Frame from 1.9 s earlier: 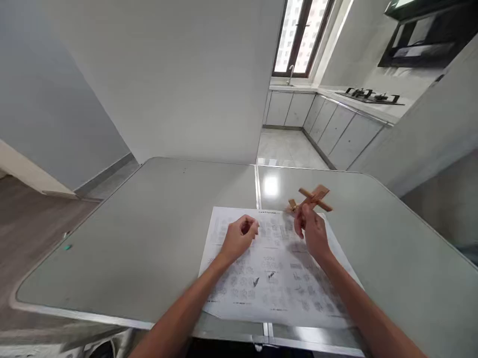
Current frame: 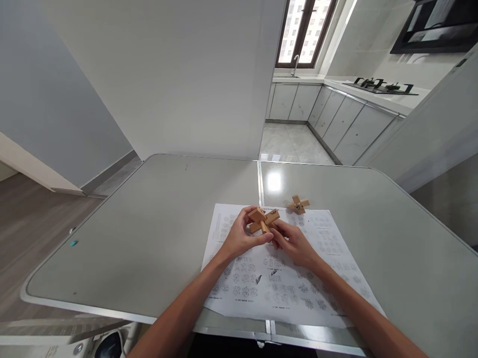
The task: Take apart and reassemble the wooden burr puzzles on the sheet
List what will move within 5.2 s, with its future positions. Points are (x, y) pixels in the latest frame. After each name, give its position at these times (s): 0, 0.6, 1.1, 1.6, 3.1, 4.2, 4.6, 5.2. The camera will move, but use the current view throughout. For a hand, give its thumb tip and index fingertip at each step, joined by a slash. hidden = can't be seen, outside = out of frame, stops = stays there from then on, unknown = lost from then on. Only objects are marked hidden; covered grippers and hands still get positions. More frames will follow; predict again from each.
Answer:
flat notched wooden puzzle slat: (258, 216) (265, 223) (265, 225) (266, 225) (267, 219) (266, 212) (269, 218) (269, 223)
flat C-shaped wooden puzzle slat: (265, 221) (258, 220) (258, 222) (258, 224) (267, 220) (273, 213) (266, 217) (262, 221)
flat slotted wooden puzzle slat: (264, 228) (265, 215) (263, 218) (264, 219) (267, 225) (267, 219) (272, 215) (269, 219)
left hand: (271, 236)/(261, 209) (272, 235)/(260, 207) (273, 241)/(261, 210) (272, 239)/(262, 213) (271, 230)/(266, 211) (260, 213)/(263, 214) (263, 221)/(258, 209) (275, 244)/(267, 206)
right hand: (271, 228)/(273, 239) (278, 220)/(272, 221) (275, 222)/(270, 220) (276, 222)/(272, 223) (270, 228)/(263, 228) (270, 226)/(270, 233) (277, 220)/(272, 226) (278, 222)/(274, 222)

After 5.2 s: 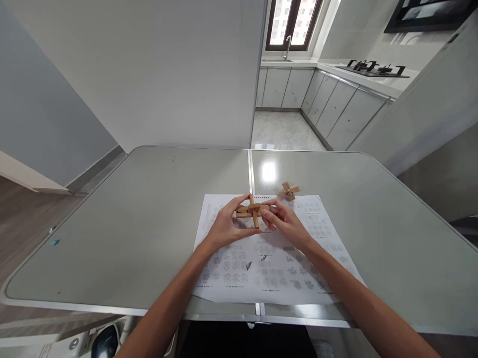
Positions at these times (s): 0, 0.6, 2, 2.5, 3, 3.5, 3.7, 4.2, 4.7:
flat notched wooden puzzle slat: (254, 212) (256, 214) (221, 204) (211, 205) stops
flat C-shaped wooden puzzle slat: (249, 211) (249, 214) (251, 204) (251, 207) (256, 215) (257, 214) (255, 208) (217, 208) (216, 208)
flat slotted wooden puzzle slat: (255, 208) (255, 209) (259, 204) (256, 208) (257, 215) (273, 215) (280, 211) (248, 223) (226, 216)
left hand: (262, 232)/(254, 195) (263, 233)/(255, 195) (223, 201)/(223, 202) (240, 201)/(245, 206) (250, 209)/(248, 214) (252, 209)/(249, 217) (246, 205)/(244, 212) (206, 200)/(204, 207) (205, 210)/(202, 207)
right hand: (264, 210)/(261, 211) (263, 211)/(260, 209) (270, 204)/(267, 202) (267, 209)/(263, 205) (270, 208)/(250, 210) (273, 207)/(266, 207) (283, 202)/(275, 204) (243, 220)/(249, 222) (222, 209)/(227, 209)

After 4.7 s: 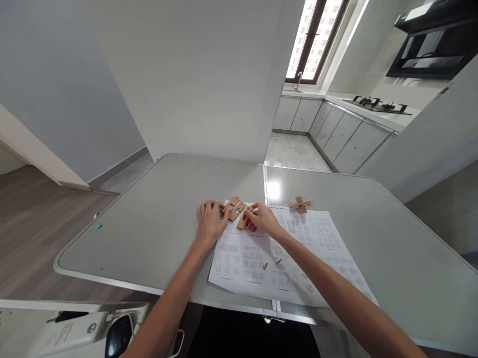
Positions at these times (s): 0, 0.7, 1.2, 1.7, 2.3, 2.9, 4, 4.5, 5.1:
chunky wooden block burr puzzle: (301, 205) (301, 205) (301, 205) (299, 203) (291, 218) (275, 263) (272, 262) (275, 264) (277, 265)
left hand: (228, 210)/(224, 208) (231, 255)/(233, 243) (226, 251)/(227, 247) (228, 248)/(226, 247) (229, 251)/(228, 251) (298, 293)/(287, 253) (293, 287)/(279, 257) (297, 292)/(284, 258) (285, 272)/(284, 271)
right hand: (242, 211)/(247, 212) (271, 259)/(268, 259) (317, 284)/(309, 286) (307, 211)/(304, 198) (308, 221)/(303, 227) (311, 268)/(300, 277) (292, 277)/(283, 268) (290, 279)/(281, 270) (285, 285)/(281, 254)

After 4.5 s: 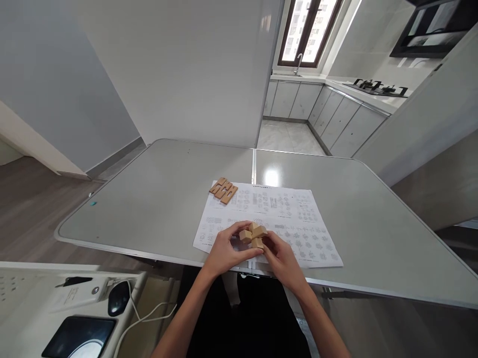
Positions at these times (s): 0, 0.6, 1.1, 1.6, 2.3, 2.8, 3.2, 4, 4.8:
chunky wooden block burr puzzle: (253, 236) (254, 236) (256, 239) (261, 237) (218, 212) (211, 211) (211, 214) stops
left hand: (262, 251)/(255, 226) (254, 236)/(256, 238) (253, 235)/(248, 248) (248, 229)/(248, 244) (208, 206)/(206, 214) (201, 207)/(197, 211) (202, 208)/(197, 212) (203, 211)/(197, 218) (199, 210)/(196, 213)
right hand: (259, 243)/(253, 237) (254, 247)/(255, 224) (264, 232)/(259, 226) (257, 238)/(263, 226) (215, 207)/(216, 199) (207, 209)/(206, 204) (211, 217)/(209, 210) (223, 214)/(218, 209) (225, 215)/(225, 211)

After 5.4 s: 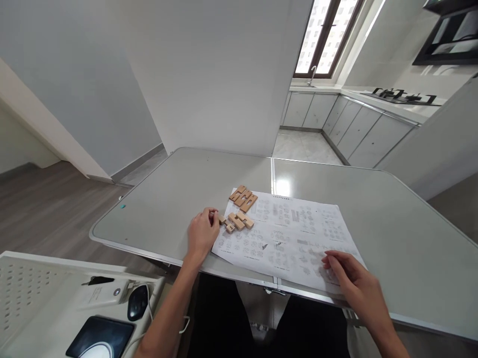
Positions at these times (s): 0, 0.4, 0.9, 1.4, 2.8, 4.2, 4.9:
flat notched wooden puzzle slat: (238, 193) (238, 193) (238, 193) (238, 193) (240, 188) (286, 224) (281, 219)
flat C-shaped wooden puzzle slat: (243, 198) (243, 198) (243, 198) (243, 198) (248, 192) (297, 233) (302, 240)
flat slotted wooden puzzle slat: (249, 203) (249, 203) (249, 203) (249, 203) (252, 198) (294, 244) (303, 257)
left hand: (215, 214)/(217, 214) (215, 212)/(218, 212) (216, 212)/(218, 212) (217, 212)/(218, 211) (251, 201)/(240, 186) (285, 229)/(285, 220) (284, 223)/(282, 230)
right hand: (330, 258)/(326, 256) (328, 257)/(322, 255) (329, 257)/(322, 254) (328, 257)/(322, 255) (328, 256)/(320, 254) (317, 252)/(309, 244) (304, 259)/(310, 261)

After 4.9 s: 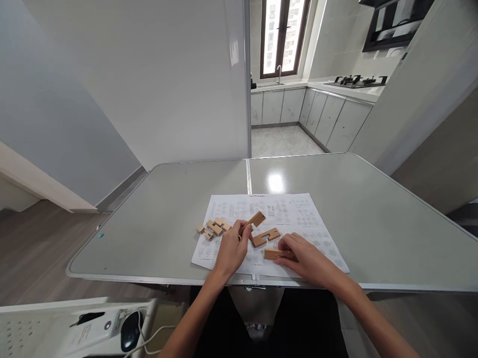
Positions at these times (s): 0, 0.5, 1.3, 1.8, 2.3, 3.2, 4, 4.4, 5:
flat notched wooden puzzle slat: (254, 222) (251, 238) (255, 245) (256, 246) (256, 246) (255, 247) (251, 245) (249, 247) (245, 247)
flat slotted wooden puzzle slat: (277, 255) (269, 230) (268, 239) (268, 240) (266, 242) (266, 241) (263, 238) (259, 240) (251, 243)
left hand: (252, 226)/(253, 232) (246, 242)/(251, 247) (250, 248)/(257, 250) (249, 248)/(257, 249) (250, 249)/(257, 250) (250, 250)/(259, 250) (249, 249)/(260, 248) (248, 251)/(260, 249) (243, 247)/(252, 253)
right hand: (276, 256)/(282, 257) (271, 232)/(266, 240) (271, 237)/(258, 237) (258, 250)/(263, 223) (257, 253)/(261, 225) (258, 254)/(262, 226) (260, 248)/(261, 224) (259, 247)/(256, 225) (254, 254)/(252, 228)

